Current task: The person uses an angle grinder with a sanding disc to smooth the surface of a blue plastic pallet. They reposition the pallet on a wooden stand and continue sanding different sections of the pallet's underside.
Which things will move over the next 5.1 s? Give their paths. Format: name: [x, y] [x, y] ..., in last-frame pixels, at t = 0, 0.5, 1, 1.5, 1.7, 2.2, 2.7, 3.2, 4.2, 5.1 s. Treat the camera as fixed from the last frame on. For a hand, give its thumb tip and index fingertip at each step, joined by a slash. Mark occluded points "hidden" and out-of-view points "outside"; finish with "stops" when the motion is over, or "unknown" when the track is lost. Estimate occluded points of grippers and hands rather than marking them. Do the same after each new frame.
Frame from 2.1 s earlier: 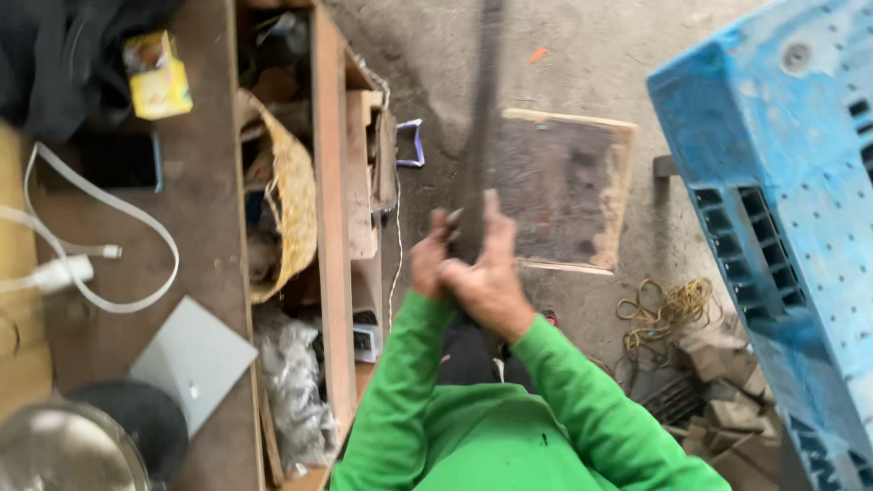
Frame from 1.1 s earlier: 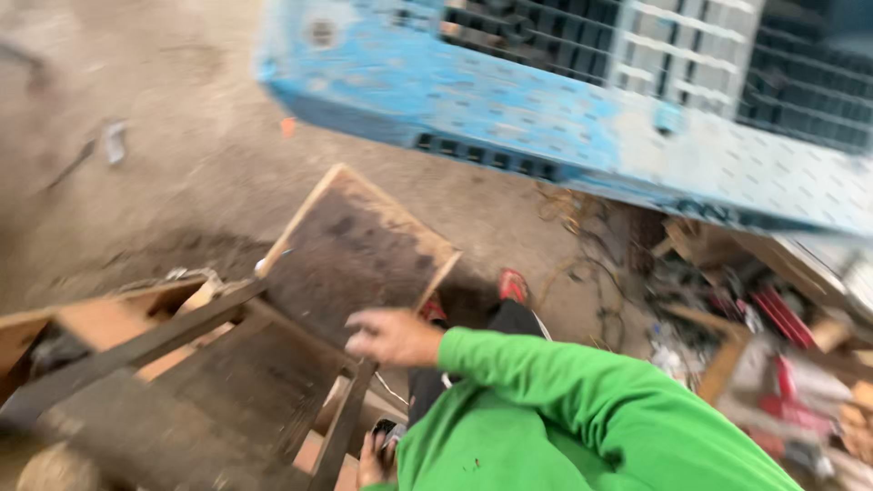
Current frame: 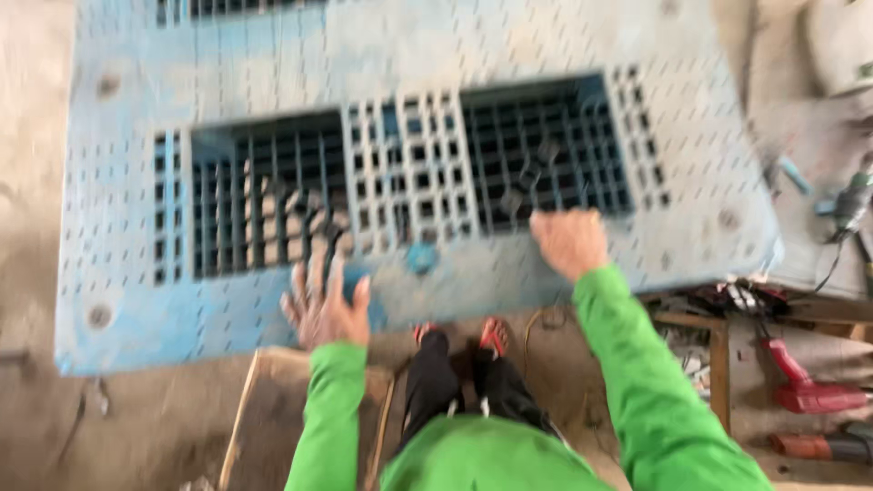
blue plastic pallet: [402, 123] [432, 178] [426, 172] [440, 90] [449, 84] [456, 77] [429, 115] [436, 131] [458, 85] [440, 207]
left hand: [367, 275]/[337, 251] [342, 289]/[322, 263] [366, 208]/[340, 224] [365, 241]/[335, 255] [367, 235]/[335, 250] [371, 204]/[344, 224] [390, 183]/[366, 164] [576, 253]/[568, 243] [599, 251]/[585, 251] [780, 387]/[800, 369]
right hand: [533, 212]/[548, 229] [513, 287]/[536, 308] [528, 210]/[545, 240] [541, 217]/[553, 247] [544, 214]/[555, 243] [541, 223]/[549, 255] [556, 206]/[568, 238] [587, 204]/[591, 227] [614, 244]/[617, 259] [783, 380]/[768, 375]

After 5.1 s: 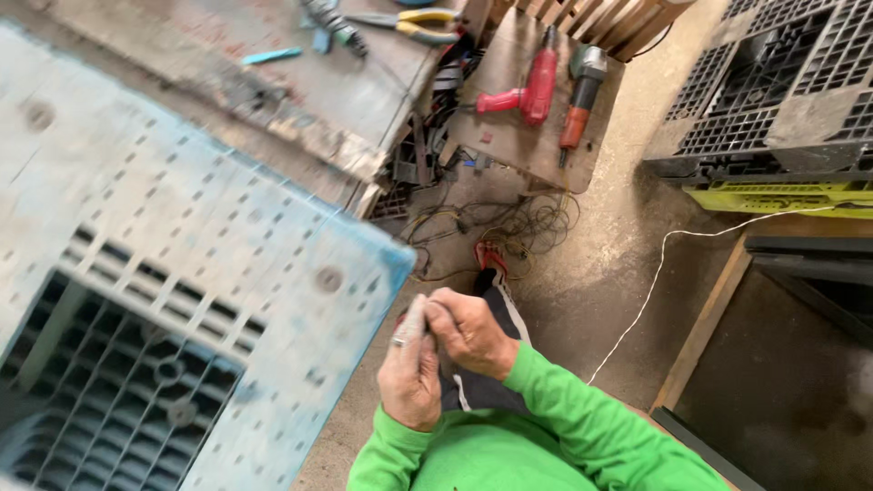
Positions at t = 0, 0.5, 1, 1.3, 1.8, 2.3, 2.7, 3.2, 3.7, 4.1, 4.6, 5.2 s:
angle grinder: [581, 98] [595, 57] [588, 84] [603, 162] [508, 274] [512, 331] [424, 378] [302, 445] outside outside outside outside
left hand: [426, 335]/[416, 302] [582, 177]/[573, 185] [572, 141]/[564, 139] [564, 206]/[551, 202] [551, 342]/[505, 297] [555, 411]/[504, 347] [522, 462]/[464, 471] outside outside outside outside outside
right hand: [428, 308]/[423, 307] [577, 97]/[600, 93] [575, 105]/[583, 103] [600, 186]/[592, 185] [520, 301]/[510, 294] [542, 382]/[527, 340] [468, 404]/[458, 389] [350, 463]/[354, 451] outside outside outside outside

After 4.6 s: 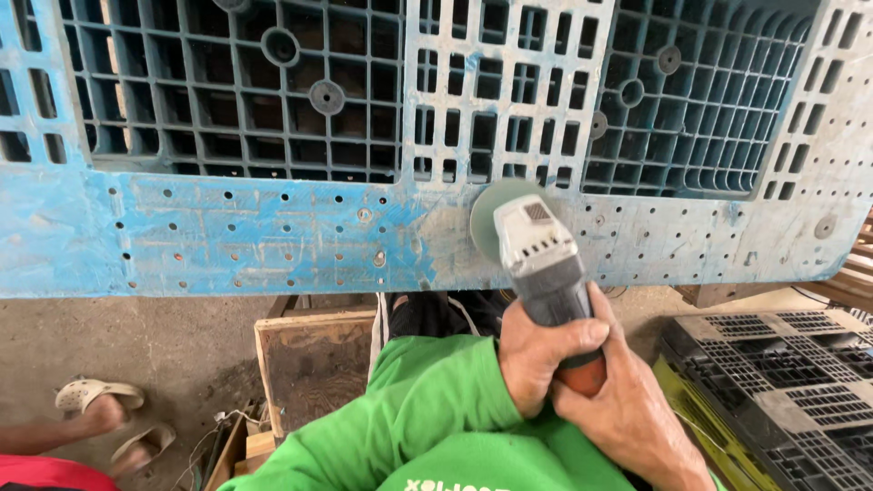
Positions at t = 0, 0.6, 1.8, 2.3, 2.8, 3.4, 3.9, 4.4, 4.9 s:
angle grinder: [546, 280] [538, 298] [536, 296] [571, 303] [515, 298] [522, 274] [491, 293] [557, 356] [487, 383]
left hand: [599, 336]/[600, 318] [592, 340]/[593, 318] [597, 355]/[608, 329] [606, 362]/[614, 337] [576, 352]/[589, 325] [559, 326]/[574, 307] [544, 350]/[560, 327] [596, 425]/[600, 393] [534, 453]/[545, 409]
right hand: [558, 388]/[596, 288] [551, 398]/[589, 292] [558, 399]/[600, 302] [564, 405]/[614, 309] [539, 402]/[581, 304] [522, 377]/[576, 276] [511, 401]/[556, 297] [557, 450]/[607, 355] [507, 476]/[535, 371]

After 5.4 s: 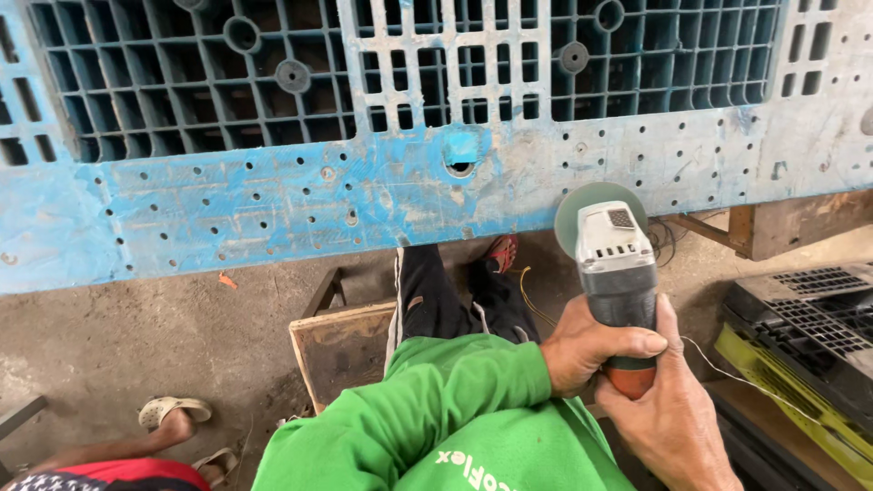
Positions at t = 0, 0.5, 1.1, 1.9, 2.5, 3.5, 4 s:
angle grinder: [617, 280] [554, 249] [553, 197] [490, 242] [473, 270] [572, 169] [577, 142]
left hand: [649, 343]/[654, 316] [590, 307]/[609, 287] [593, 253]/[608, 241] [522, 287]/[542, 266] [510, 318]/[533, 293] [617, 211]/[635, 199] [611, 192]/[629, 180]
right hand: [597, 382]/[672, 297] [551, 358]/[608, 256] [545, 309]/[610, 214] [497, 355]/[542, 234] [494, 383]/[534, 273] [567, 280]/[630, 177] [562, 262]/[630, 160]

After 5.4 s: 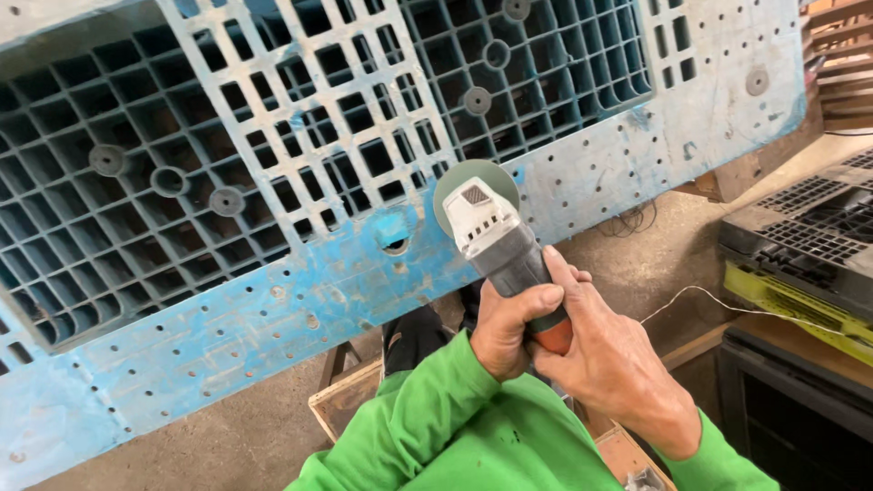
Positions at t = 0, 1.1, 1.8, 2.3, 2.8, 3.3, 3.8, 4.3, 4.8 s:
angle grinder: [502, 252] [560, 243] [649, 237] [730, 193] [599, 243] [713, 200] [580, 304] [548, 324] [517, 358]
left hand: [551, 296]/[563, 270] [612, 284]/[620, 266] [707, 277]/[705, 267] [779, 234]/[776, 221] [657, 283]/[660, 263] [760, 248]/[753, 232] [636, 353]/[642, 327] [595, 375]/[603, 350] [575, 408]/[580, 382]
right hand: [537, 350]/[560, 247] [593, 339]/[620, 239] [660, 325]/[697, 235] [720, 285]/[784, 197] [625, 337]/[652, 235] [700, 298]/[760, 211] [597, 398]/[625, 297] [564, 418]/[593, 314] [559, 457]/[570, 344]

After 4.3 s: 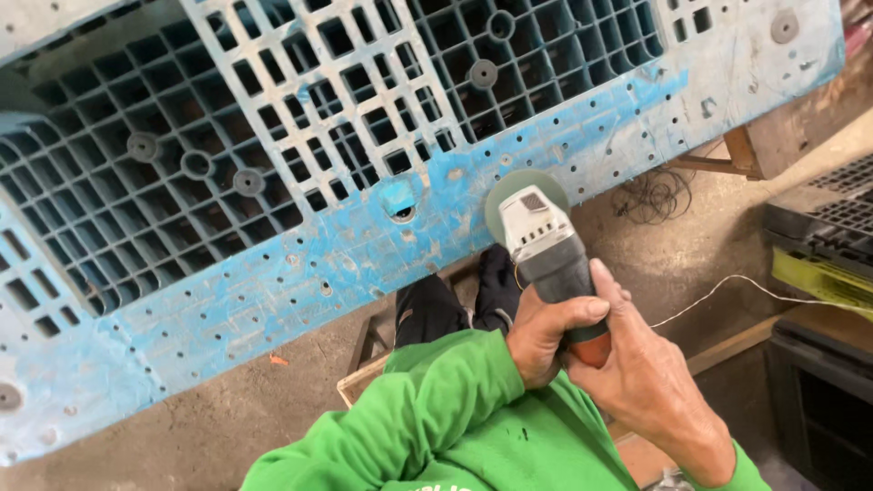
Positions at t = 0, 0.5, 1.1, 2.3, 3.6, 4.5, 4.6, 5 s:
angle grinder: [552, 262] [521, 298] [588, 259] [770, 156] [694, 211] [708, 212] [665, 224] [624, 260]
left hand: [596, 303]/[608, 285] [573, 335]/[582, 316] [636, 307]/[640, 289] [809, 210]/[805, 202] [747, 262]/[752, 249] [753, 260]/[750, 248] [715, 279]/[719, 263] [680, 317]/[681, 290]
right hand: [569, 359]/[600, 255] [564, 399]/[579, 290] [605, 363]/[643, 265] [741, 258]/[825, 175] [700, 306]/[755, 224] [693, 308]/[759, 229] [667, 323]/[724, 239] [624, 349]/[672, 266]

